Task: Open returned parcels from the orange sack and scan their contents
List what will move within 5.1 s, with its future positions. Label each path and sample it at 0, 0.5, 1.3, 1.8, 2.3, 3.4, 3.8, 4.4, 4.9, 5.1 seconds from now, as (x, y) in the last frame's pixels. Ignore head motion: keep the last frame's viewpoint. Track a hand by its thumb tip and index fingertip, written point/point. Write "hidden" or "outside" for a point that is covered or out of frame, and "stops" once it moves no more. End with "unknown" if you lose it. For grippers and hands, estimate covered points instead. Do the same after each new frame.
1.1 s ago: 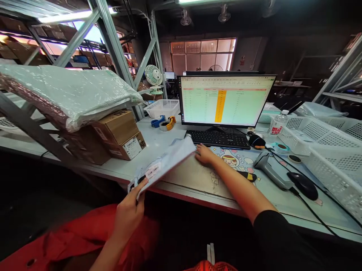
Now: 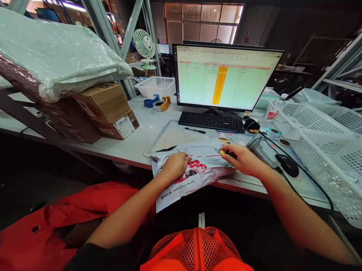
white mailer bag with red print: (191, 172) (192, 162) (192, 164) (189, 167) (189, 181) hidden hidden hidden hidden hidden
black and yellow utility knife: (228, 154) (245, 149) (250, 161) stops
white and yellow pouch marked 1311: hidden hidden hidden (207, 159) (207, 163) (180, 142) (193, 131) (193, 140) (199, 161) (196, 160)
left hand: (189, 157)/(186, 158) (181, 151)/(182, 152) (197, 146)/(195, 146) (180, 133)/(179, 131) (201, 178)/(201, 151) (166, 144)/(166, 145) (173, 143)/(174, 143) (170, 157)/(172, 157) (187, 152)/(182, 158) (183, 146)/(178, 158)
right hand: (222, 156)/(219, 153) (240, 149)/(241, 150) (193, 167)/(194, 170) (208, 186)/(214, 192) (212, 187)/(213, 177) unknown

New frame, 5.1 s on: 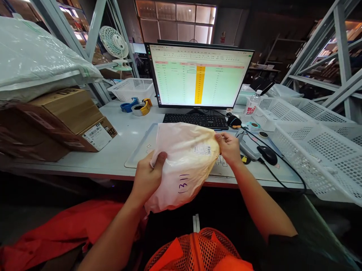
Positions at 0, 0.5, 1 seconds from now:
grey barcode scanner: (248, 148) (240, 139) hidden
right hand: (220, 133)/(218, 139) (238, 147)/(242, 143) unknown

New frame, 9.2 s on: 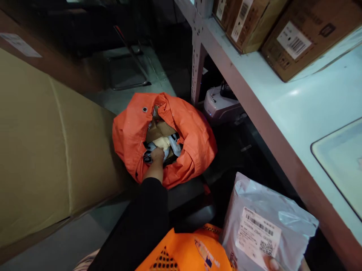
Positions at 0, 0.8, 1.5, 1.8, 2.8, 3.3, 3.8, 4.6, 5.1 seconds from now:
yellow mailer bag with black lettering: (162, 143) (221, 152) outside outside outside stops
pale mailer bag with black pattern: (173, 147) (206, 151) hidden (337, 109) (341, 141) stops

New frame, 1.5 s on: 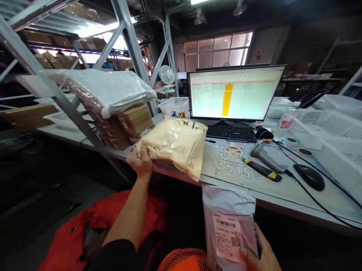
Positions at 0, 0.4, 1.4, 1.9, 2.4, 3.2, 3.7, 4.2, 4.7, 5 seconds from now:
black and yellow utility knife: (262, 170) (262, 170) (262, 170) (262, 170) (262, 170) (262, 170) (262, 170) (262, 156) (230, 162) (256, 164)
grey barcode scanner: (267, 157) (267, 157) (262, 153) (260, 152) (258, 152) hidden hidden (265, 157) stops
small grey mailer bag: (230, 227) (230, 215) (220, 156) (220, 157) (218, 158) (207, 150) (206, 148) (216, 160) stops
yellow mailer bag with black lettering: (174, 145) (160, 148) (164, 140) stops
pale mailer bag with black pattern: (136, 149) (129, 158) (141, 160) stops
left hand: (141, 148)/(143, 154) (137, 157)/(139, 157) (211, 158)/(205, 149) (211, 159)/(206, 149) (208, 161)/(203, 150) (199, 156)/(192, 149) (199, 155)/(190, 148) (202, 175)/(205, 163) (200, 168)/(199, 163) (214, 163)/(216, 157)
right hand: (242, 242)/(243, 218) (246, 231)/(243, 208) (258, 160)/(265, 156) unknown

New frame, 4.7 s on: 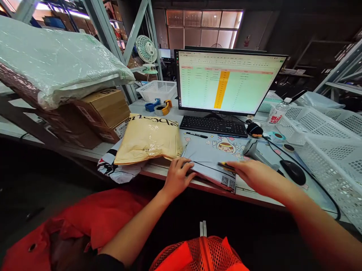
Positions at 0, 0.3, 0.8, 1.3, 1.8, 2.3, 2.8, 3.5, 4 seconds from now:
black and yellow utility knife: (227, 165) (251, 165) (256, 176) stops
grey barcode scanner: (256, 153) (256, 153) (256, 153) (256, 153) (256, 153) (256, 153) (256, 153) (257, 161) (258, 149)
small grey mailer bag: (209, 162) (212, 163) (201, 169) (202, 187) (195, 196) hidden hidden hidden hidden
white product box: hidden hidden hidden (200, 183) (193, 229) (217, 226) (213, 151) (210, 131) (205, 144)
left hand: (194, 172)/(193, 166) (210, 167)/(211, 159) (211, 174)/(204, 181) (193, 213)/(195, 214) (171, 225)/(184, 195) (188, 216)/(197, 195) (198, 165)/(193, 154) (213, 148)/(199, 142) (197, 155)/(189, 149)
right hand: (235, 170)/(225, 167) (259, 175)/(252, 166) (199, 156)/(199, 148) (199, 157)/(198, 157) (199, 196)/(201, 201) unknown

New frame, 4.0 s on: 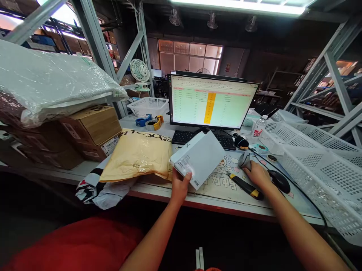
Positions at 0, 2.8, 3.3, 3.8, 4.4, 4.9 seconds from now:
grey barcode scanner: (246, 161) (247, 162) (258, 148) (251, 151) (243, 154) (243, 154)
yellow mailer bag with black lettering: (139, 156) (191, 163) (213, 197) (215, 199) (184, 183) (184, 186)
left hand: (190, 170)/(182, 164) (175, 185)/(170, 188) (219, 241)/(220, 238) (214, 239)/(218, 238) (182, 220)/(195, 197) (191, 217)/(200, 188)
right hand: (244, 167)/(250, 165) (245, 168)/(251, 162) (257, 156)/(261, 158) unknown

